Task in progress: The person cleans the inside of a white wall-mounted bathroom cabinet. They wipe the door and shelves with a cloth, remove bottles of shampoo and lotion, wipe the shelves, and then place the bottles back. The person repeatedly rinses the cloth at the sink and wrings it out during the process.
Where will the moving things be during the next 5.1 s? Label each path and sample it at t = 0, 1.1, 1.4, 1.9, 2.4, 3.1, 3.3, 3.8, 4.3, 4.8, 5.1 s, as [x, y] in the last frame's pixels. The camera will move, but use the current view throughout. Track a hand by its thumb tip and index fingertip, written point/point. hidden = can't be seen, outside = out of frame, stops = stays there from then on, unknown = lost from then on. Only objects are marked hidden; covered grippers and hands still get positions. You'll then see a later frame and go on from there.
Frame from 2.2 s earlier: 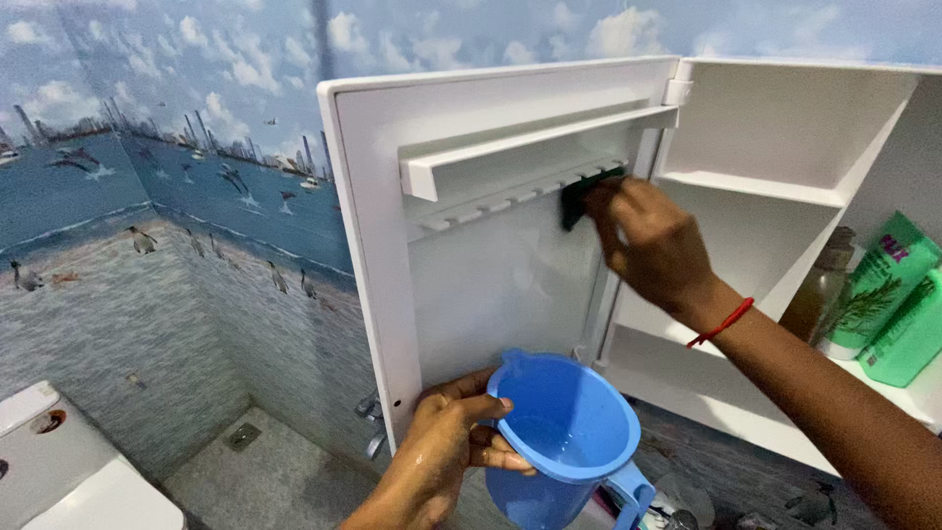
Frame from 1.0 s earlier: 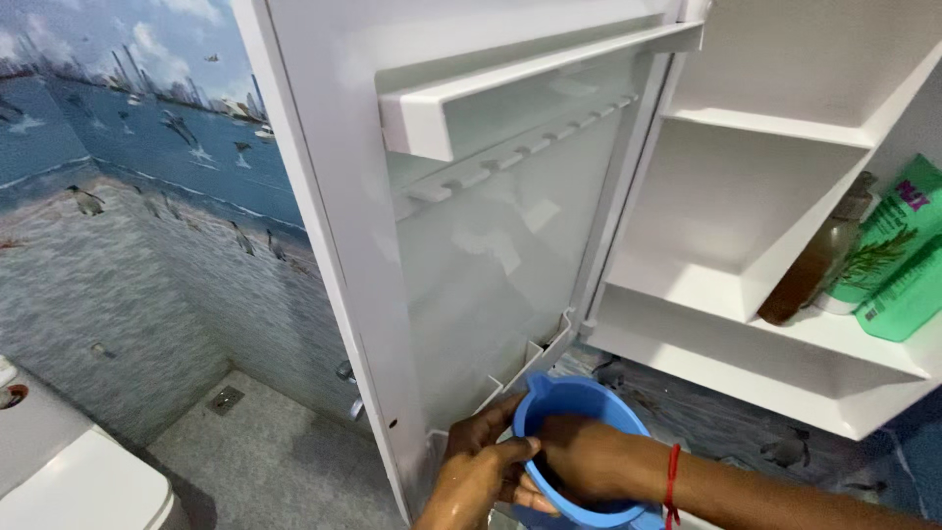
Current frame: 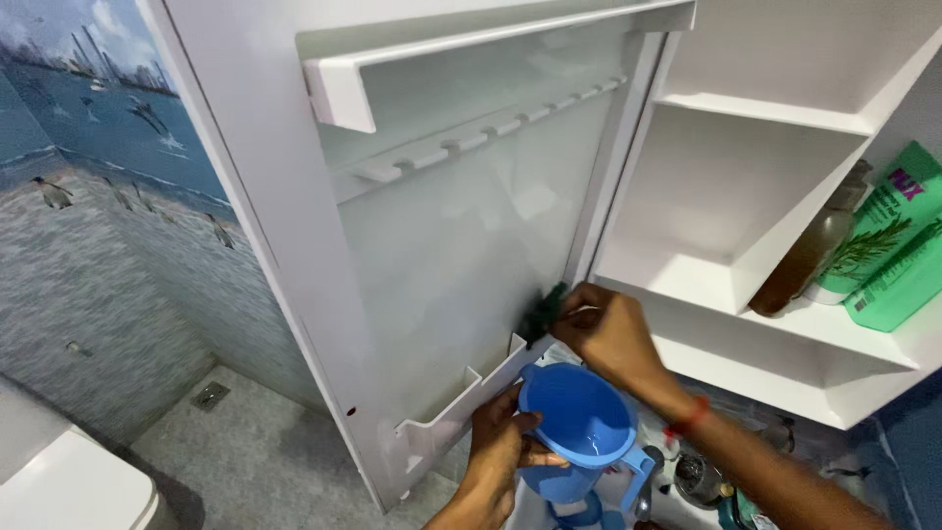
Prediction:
blue plastic mug: [577, 431] [567, 442] [563, 443] [556, 440] [570, 448] [557, 453] [548, 480] [552, 477] [528, 481] [529, 462] [541, 473]
dark green scrub pad: [543, 312] [514, 319] [511, 322] [538, 352] [565, 383] [473, 321] [420, 379] [442, 393] [423, 391] [519, 469] [503, 442]
white cabinet door: [434, 221] [450, 221] [446, 215] [447, 213] [472, 215] [475, 210] [478, 199] [489, 200] [470, 202] [461, 209] [464, 211]
left hand: [535, 414]/[541, 388] [530, 424]/[530, 387] [526, 425]/[530, 386] [524, 423]/[527, 387] [519, 437]/[519, 399] [510, 441]/[506, 400] [500, 442]/[512, 419] [494, 447]/[504, 421] [484, 449]/[497, 423] [491, 457]/[493, 417] [493, 465]/[497, 427]
right hand: [562, 322]/[562, 312] [518, 339]/[527, 329] [517, 339]/[522, 333] [557, 431]/[553, 414] [589, 372]/[562, 362] [490, 344]/[487, 328] [464, 383]/[453, 375] [474, 395]/[479, 389] [422, 386]/[441, 377] [526, 484]/[532, 476] [509, 497]/[503, 488]

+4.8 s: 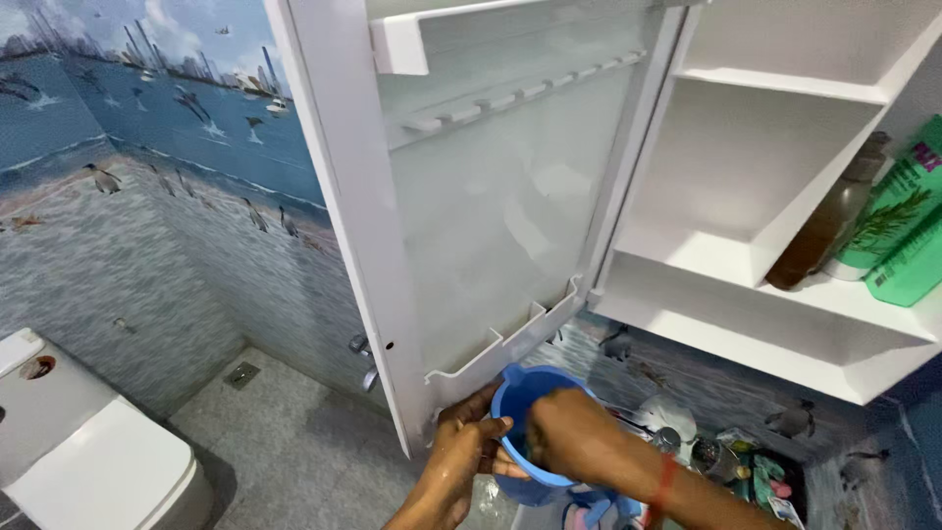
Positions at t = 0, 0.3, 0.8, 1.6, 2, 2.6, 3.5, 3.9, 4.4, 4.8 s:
blue plastic mug: [542, 430] [553, 441] [544, 448] [521, 429] [518, 462] [458, 475] [469, 481] [458, 481] [472, 471] [467, 494]
dark green scrub pad: [531, 439] [516, 412] [492, 370] [521, 436] [519, 456] [426, 419] [460, 462] [426, 432] [446, 435] [458, 436]
white cabinet door: [483, 188] [488, 190] [464, 186] [467, 197] [498, 199] [491, 200] [488, 207] [477, 204] [473, 198] [464, 206]
left hand: [506, 422]/[508, 388] [508, 430]/[511, 398] [503, 428]/[511, 408] [496, 426]/[493, 398] [480, 457]/[478, 427] [413, 469]/[416, 440] [423, 466]/[432, 438] [419, 466]/[430, 444] [430, 474]/[431, 453] [434, 488]/[433, 461]
right hand: [538, 452]/[544, 446] [521, 467]/[515, 460] [520, 391]/[507, 382] [535, 437]/[529, 425] [539, 447]/[528, 446] [452, 425]/[445, 409] [493, 448]/[471, 448] [439, 442]/[437, 423] [466, 511]/[458, 499] [474, 433]/[466, 433]

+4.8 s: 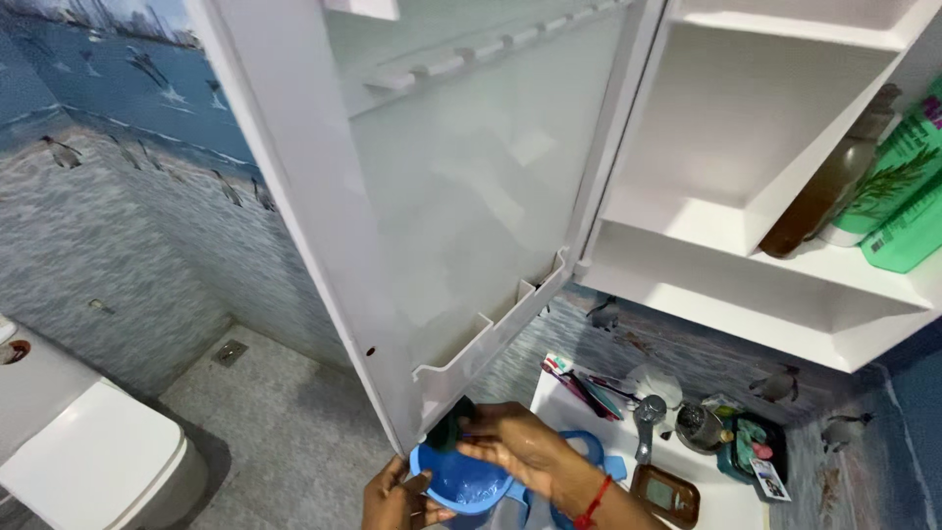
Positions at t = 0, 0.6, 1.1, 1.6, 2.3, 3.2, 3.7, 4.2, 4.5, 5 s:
blue plastic mug: [462, 478] [481, 417] [543, 411] [656, 462] [635, 404] [666, 427] [690, 506] outside outside [652, 513]
dark green scrub pad: [450, 424] [515, 326] [585, 387] [606, 331] [632, 258] [685, 428] [669, 513] stops
white cabinet door: [445, 184] [371, 186] [448, 141] stops
left hand: [428, 475]/[427, 447] [445, 422]/[439, 405] [520, 406]/[517, 383] [621, 454]/[626, 423] [613, 389]/[613, 364] [650, 417]/[651, 389] [659, 481]/[663, 458] [623, 529]/[621, 514] outside/[611, 524] [757, 389]/[744, 350]
right hand: [467, 421]/[458, 421] [528, 325]/[520, 317] [607, 403]/[600, 388] [626, 473]/[620, 470] [640, 272]/[628, 258] [695, 439]/[694, 424] [734, 522]/outside outside outside [836, 412]/[833, 400]

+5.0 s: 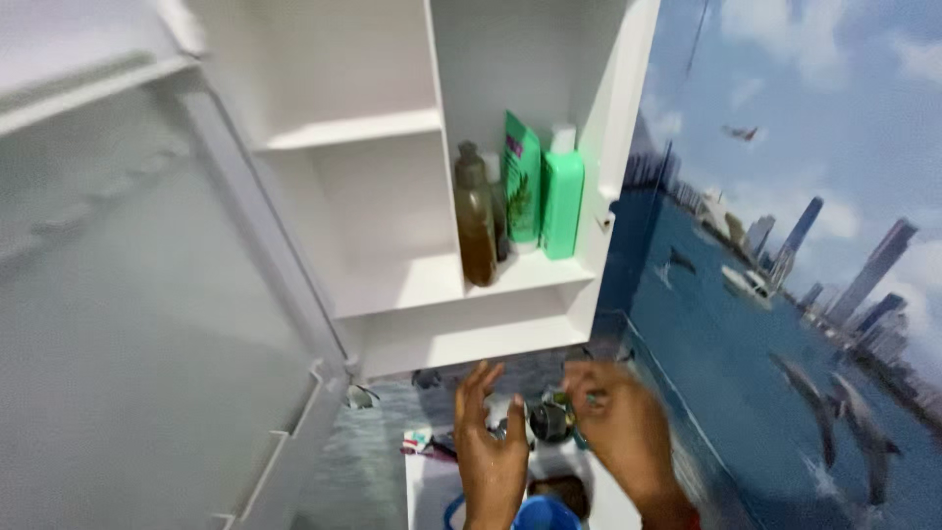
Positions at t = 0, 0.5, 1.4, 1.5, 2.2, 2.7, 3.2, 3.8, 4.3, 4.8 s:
green Plix tube: [521, 181] [521, 181] [561, 212] [581, 212] [574, 228] [463, 460] [444, 467] [452, 441] [474, 473] [467, 524]
white cloth: [503, 409] [503, 409] [503, 409] [503, 409] [503, 409] [503, 409] [517, 402] [537, 391] [596, 468] [534, 501]
left hand: [517, 402]/[497, 371] [511, 256]/[472, 213] [560, 228]/[488, 179] [591, 223]/[504, 178] [602, 302]/[535, 245] [487, 474]/[443, 445] [467, 477]/[428, 459] [460, 447]/[434, 430] [481, 487]/[457, 455] [481, 528]/[449, 510]
right hand: [575, 389]/[572, 377] [550, 151]/[559, 140] [589, 110]/[603, 125] [609, 83]/[624, 101] [657, 148]/[666, 163] [535, 422]/[534, 419] [499, 397]/[516, 399] [575, 379]/[556, 378] [604, 445]/[589, 431] [550, 505]/[544, 498]

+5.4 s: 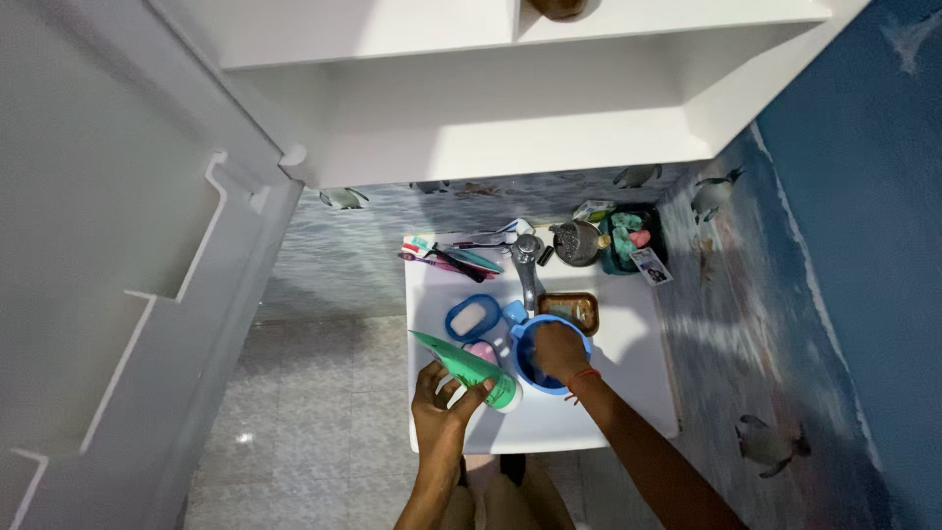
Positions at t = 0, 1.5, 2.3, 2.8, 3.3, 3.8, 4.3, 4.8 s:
green Plix tube: [469, 371] [471, 378] [470, 373] [471, 376] [468, 325] hidden hidden hidden
white cloth: hidden hidden [551, 353] [563, 361] [589, 377] hidden hidden hidden
left hand: [488, 384]/[455, 359] [491, 400]/[452, 361] [490, 395]/[450, 352] [491, 398]/[453, 355] [500, 370]/[443, 293] unknown
right hand: [540, 353]/[545, 348] [563, 299]/[566, 332] [559, 335]/[543, 320] [566, 322]/[560, 342] [595, 354]/[576, 317] unknown

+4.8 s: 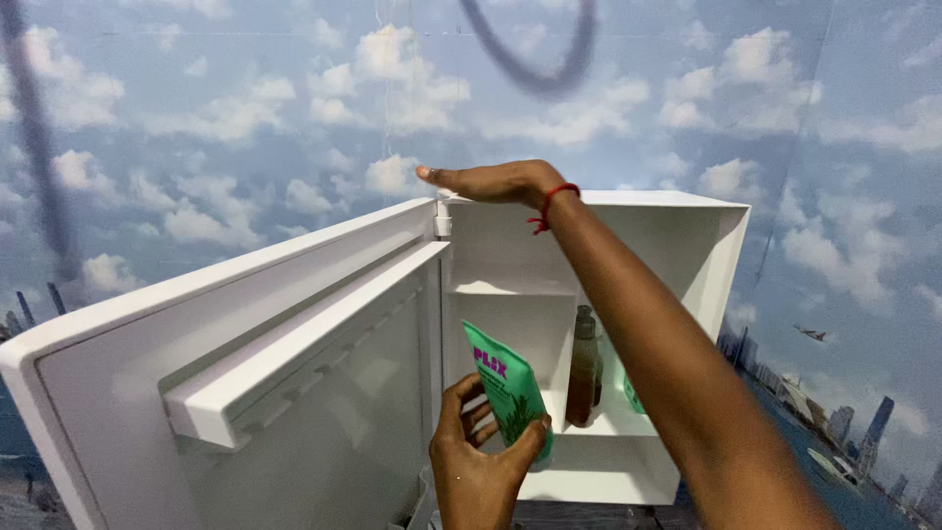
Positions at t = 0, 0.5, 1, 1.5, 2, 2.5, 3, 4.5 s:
green Plix tube: [509, 393] [471, 150] [472, 4] [446, 29] [435, 23] [475, 76] [485, 100] [487, 201]
white cloth: [449, 193] [524, 194] [598, 194] [668, 195] [687, 203] [706, 211] [726, 220] outside
left hand: [541, 419]/[488, 368] [531, 181]/[458, 155] [515, 3]/outside [489, 42]/[426, 42] [477, 28]/[410, 21] [512, 93]/[459, 93] [522, 117]/[464, 114] [603, 522]/[601, 501]
right hand: [419, 175]/[428, 183] [561, 173]/[560, 165] [481, 215]/[472, 202] [673, 201]/[667, 196] [420, 195]/[438, 190] [566, 181]/[580, 179] [717, 216]/[715, 222] [627, 364]/[658, 347]

